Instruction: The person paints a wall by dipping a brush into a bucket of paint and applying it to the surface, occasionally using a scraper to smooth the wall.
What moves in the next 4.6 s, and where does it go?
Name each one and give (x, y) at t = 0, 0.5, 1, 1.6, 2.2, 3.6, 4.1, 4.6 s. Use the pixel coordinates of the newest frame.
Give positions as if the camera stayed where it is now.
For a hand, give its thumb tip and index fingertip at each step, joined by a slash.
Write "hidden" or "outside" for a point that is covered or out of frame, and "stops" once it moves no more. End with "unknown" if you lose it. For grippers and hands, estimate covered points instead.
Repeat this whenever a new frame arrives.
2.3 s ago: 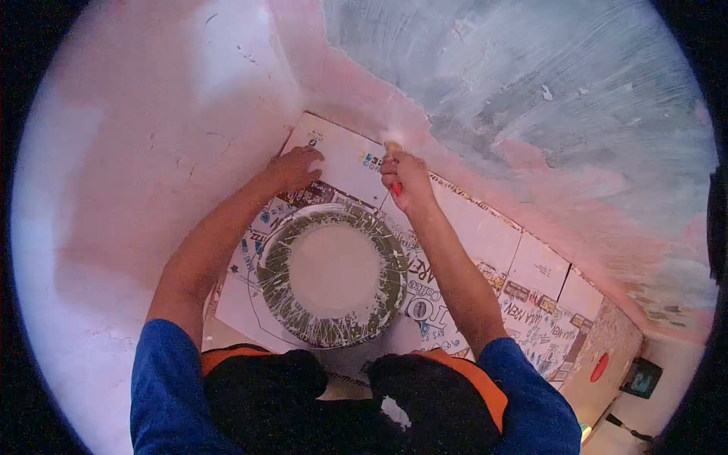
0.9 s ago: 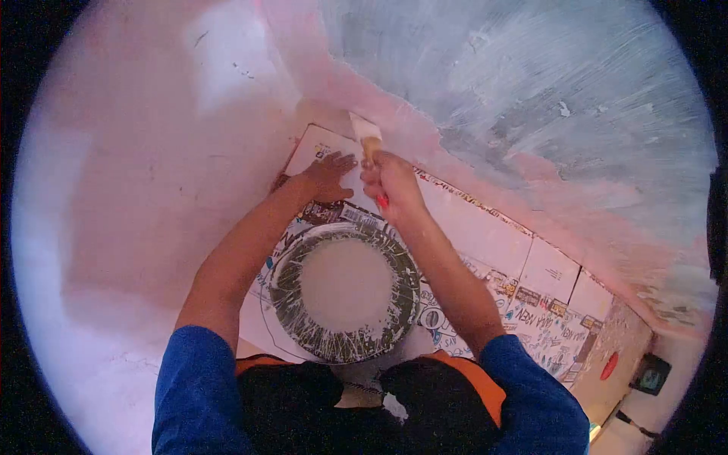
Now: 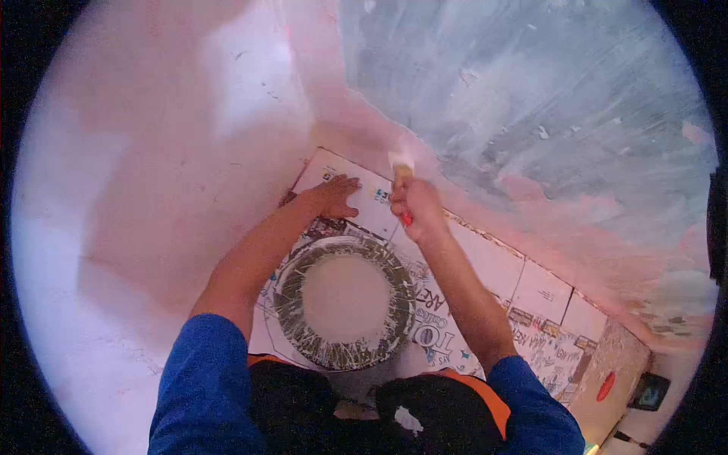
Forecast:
paintbrush with red-tipped wooden handle: (403, 177) (341, 113) (494, 204) (470, 242) hidden hidden hidden hidden
left hand: (354, 216)/(357, 185) (361, 205)/(365, 184) (352, 214)/(361, 186) (335, 208)/(333, 191) (294, 259)/(294, 241) unknown
right hand: (398, 179)/(396, 182) (335, 112)/(331, 122) (498, 207)/(497, 209) (469, 242)/(465, 243) (384, 329)/(381, 319) unknown

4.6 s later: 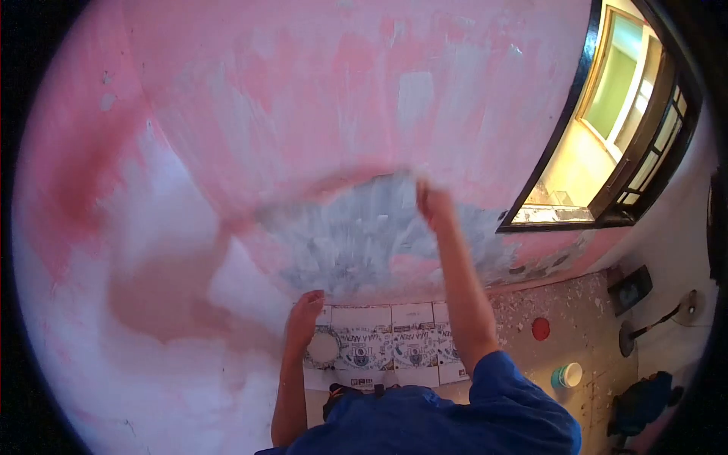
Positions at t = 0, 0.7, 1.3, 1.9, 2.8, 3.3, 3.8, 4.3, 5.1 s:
paintbrush with red-tipped wooden handle: (421, 182) (388, 88) (336, 119) (237, 91) (267, 184) (287, 220) (281, 246) (278, 199) (423, 161)
left hand: (323, 300)/(324, 294) (302, 301)/(304, 295) (286, 277)/(288, 269) (244, 272)/(247, 265) (251, 259)/(257, 250) (226, 267)/(228, 259) (254, 273)/(258, 268) (262, 272)/(266, 264) (337, 271)/(339, 262)
right hand: (424, 187)/(419, 197) (385, 115)/(378, 127) (337, 143)/(331, 155) (239, 114)/(235, 126) (268, 186)/(265, 199) (287, 214)/(280, 221) (281, 238)/(277, 250) (279, 196)/(275, 212) (426, 180)/(427, 167)

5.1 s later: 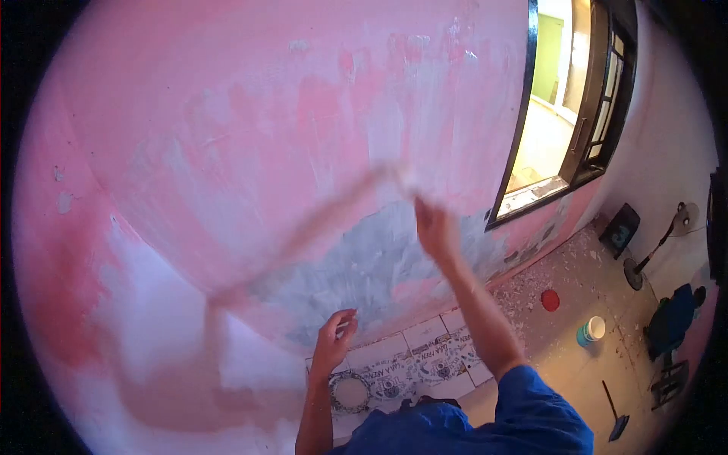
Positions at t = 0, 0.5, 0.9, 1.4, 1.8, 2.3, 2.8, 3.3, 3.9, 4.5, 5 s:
paintbrush with red-tipped wooden handle: (411, 191) (375, 235) (358, 227) (368, 200) (479, 81) (483, 321) (542, 354) (546, 423) (603, 444) (610, 434) hidden
left hand: (358, 325)/(355, 315) (344, 321)/(341, 312) (357, 313)/(354, 304) (366, 309)/(363, 299) (385, 296)/(382, 288) (399, 323)/(394, 316) (453, 349)/(449, 352) (479, 415)/(479, 407) (561, 440)/(564, 428) outside unknown
right hand: (420, 209)/(416, 196) (383, 251)/(374, 233) (363, 250)/(356, 227) (371, 224)/(369, 200) (479, 102)/(476, 89) (481, 329)/(480, 320) (537, 363)/(542, 354) (538, 434)/(545, 424) outside/(601, 446) (605, 448)/(608, 434) unknown

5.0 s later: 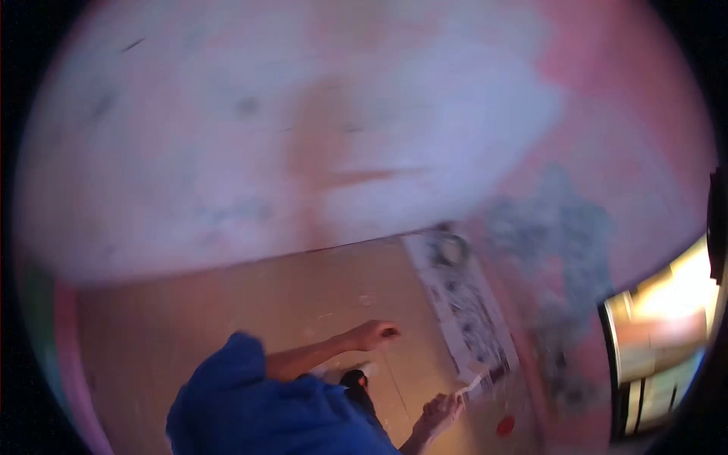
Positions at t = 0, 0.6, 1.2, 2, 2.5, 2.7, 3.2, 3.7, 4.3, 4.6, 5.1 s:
paintbrush with red-tipped wooden handle: (468, 388) (454, 402) (507, 409) (543, 373) (552, 291) (546, 268) (530, 266) (487, 249) (448, 255) (457, 256) (461, 255)
left hand: (398, 339)/(396, 339) (391, 396)/(389, 385) (373, 380)/(374, 385) (497, 324)/(493, 323) (484, 283)/(478, 281) (495, 256)/(491, 257) (490, 235)/(484, 237) (475, 248)/(470, 249) (449, 262)/(444, 259) (451, 265)/(445, 261) (456, 260)/(451, 256)
right hand: (457, 395)/(458, 393) (449, 410)/(443, 401) (500, 416)/(493, 414) (540, 380)/(534, 375) (553, 298)/(547, 294) (551, 275)/(544, 279) (533, 269)/(526, 274) (489, 249)/(489, 251) (450, 255)/(450, 255) (459, 260)/(460, 259) (463, 258)/(463, 258)

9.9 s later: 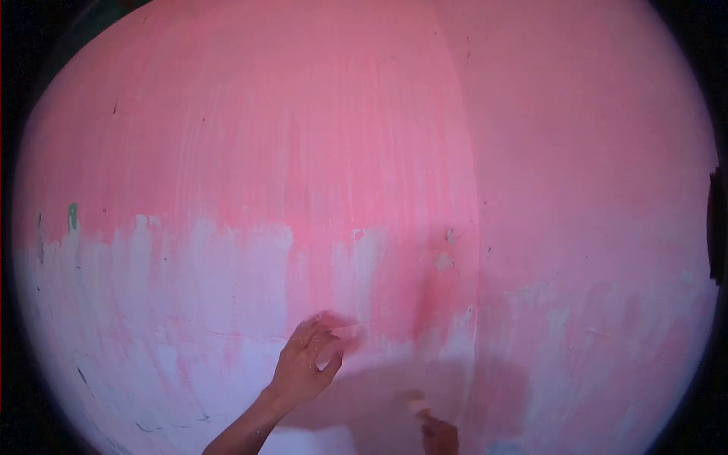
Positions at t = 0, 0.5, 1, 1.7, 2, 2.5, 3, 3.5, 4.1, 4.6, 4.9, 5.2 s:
paintbrush with red-tipped wooden handle: (423, 412) outside outside outside outside (484, 340) (472, 357) (473, 338) (471, 341) (470, 340) (493, 303) (463, 286)
left hand: (337, 353)/(336, 340) outside outside outside outside (437, 376)/(433, 362) (433, 321)/(424, 315) (446, 270)/(445, 260) (456, 237)/(453, 232) (456, 204)/(454, 198) (446, 243)/(448, 238) (387, 438)/(392, 435)
right hand: (420, 426)/(423, 409) outside outside outside outside (490, 360)/(491, 346) (480, 359)/(475, 352) (476, 352)/(475, 340) (473, 358)/(475, 346) (472, 358)/(474, 345) (497, 320)/(496, 305) (473, 306)/(469, 295)

